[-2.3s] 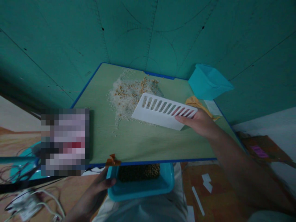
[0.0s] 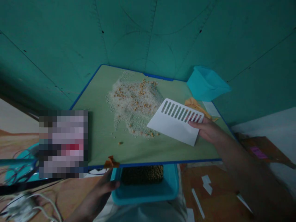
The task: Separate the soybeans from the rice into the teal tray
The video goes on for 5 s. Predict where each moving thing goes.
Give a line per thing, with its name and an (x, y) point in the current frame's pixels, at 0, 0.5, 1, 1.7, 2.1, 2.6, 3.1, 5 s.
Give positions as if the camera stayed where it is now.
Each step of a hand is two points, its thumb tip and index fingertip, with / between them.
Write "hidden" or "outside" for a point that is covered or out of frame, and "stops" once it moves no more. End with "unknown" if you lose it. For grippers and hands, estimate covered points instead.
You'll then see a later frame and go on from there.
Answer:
white slotted plastic scraper: (177, 121) (174, 129) (178, 137) (191, 146) (197, 143) (189, 152) (182, 141) (168, 138)
teal tray with soybeans: (145, 183) (145, 180) (146, 179) (149, 182) (149, 182) (149, 182) (144, 180) (137, 180)
left hand: (117, 180)/(122, 166) (115, 177)/(121, 163) (118, 173)/(123, 161) (122, 177)/(126, 164) (122, 177)/(127, 165) (122, 176)/(127, 167) (117, 178)/(120, 165) (110, 177)/(113, 167)
right hand: (186, 123)/(187, 117) (186, 128)/(183, 125) (191, 137)/(187, 133) (204, 148)/(203, 143) (208, 145)/(208, 141) (201, 154)/(200, 149) (195, 145)/(193, 140) (181, 142)/(180, 135)

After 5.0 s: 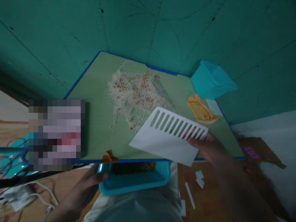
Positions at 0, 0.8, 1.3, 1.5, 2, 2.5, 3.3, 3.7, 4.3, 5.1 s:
white slotted plastic scraper: (169, 135) (176, 128) (167, 132) (156, 125) (150, 127) (158, 126) (172, 139) (172, 123) (167, 111) (162, 117)
teal tray with soybeans: (135, 175) (136, 175) (134, 176) (132, 176) (127, 178) (131, 177) (135, 178) (138, 180) (138, 186) (141, 185)
left hand: (108, 172)/(110, 161) (109, 172)/(112, 160) (107, 174)/(111, 164) (103, 175)/(106, 166) (98, 176)/(101, 167) (100, 175)/(105, 162) (106, 178)/(112, 158) (108, 179)/(117, 156) (110, 188)/(123, 163) (118, 182)/(122, 160)
right hand: (184, 139)/(182, 133) (187, 131)/(187, 127) (179, 135)/(178, 130) (169, 127)/(168, 122) (163, 127)/(159, 121) (172, 126)/(167, 122) (183, 142)/(179, 140) (181, 129)/(179, 127) (176, 117)/(175, 116) (172, 123)/(170, 122)

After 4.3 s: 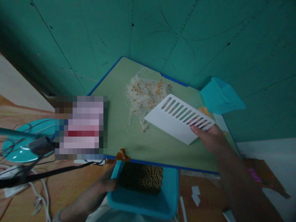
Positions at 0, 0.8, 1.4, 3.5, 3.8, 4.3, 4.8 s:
white slotted plastic scraper: (179, 119) (174, 124) (169, 127) (163, 138) (165, 142) (162, 140) (164, 145)
teal tray with soybeans: (144, 187) (144, 188) (136, 182) (143, 176) (140, 168) stops
left hand: (118, 184)/(130, 163) (123, 181)/(127, 160) (114, 176)/(120, 158) (120, 173)/(127, 158) (113, 162)/(119, 165) (115, 165)/(120, 162) (114, 162)/(119, 168)
right hand: (188, 126)/(186, 125) (184, 130)/(182, 129) (181, 133)/(178, 132) (175, 140)/(177, 125) (178, 146)/(179, 128) (178, 135)/(172, 127) (176, 147)/(177, 132)

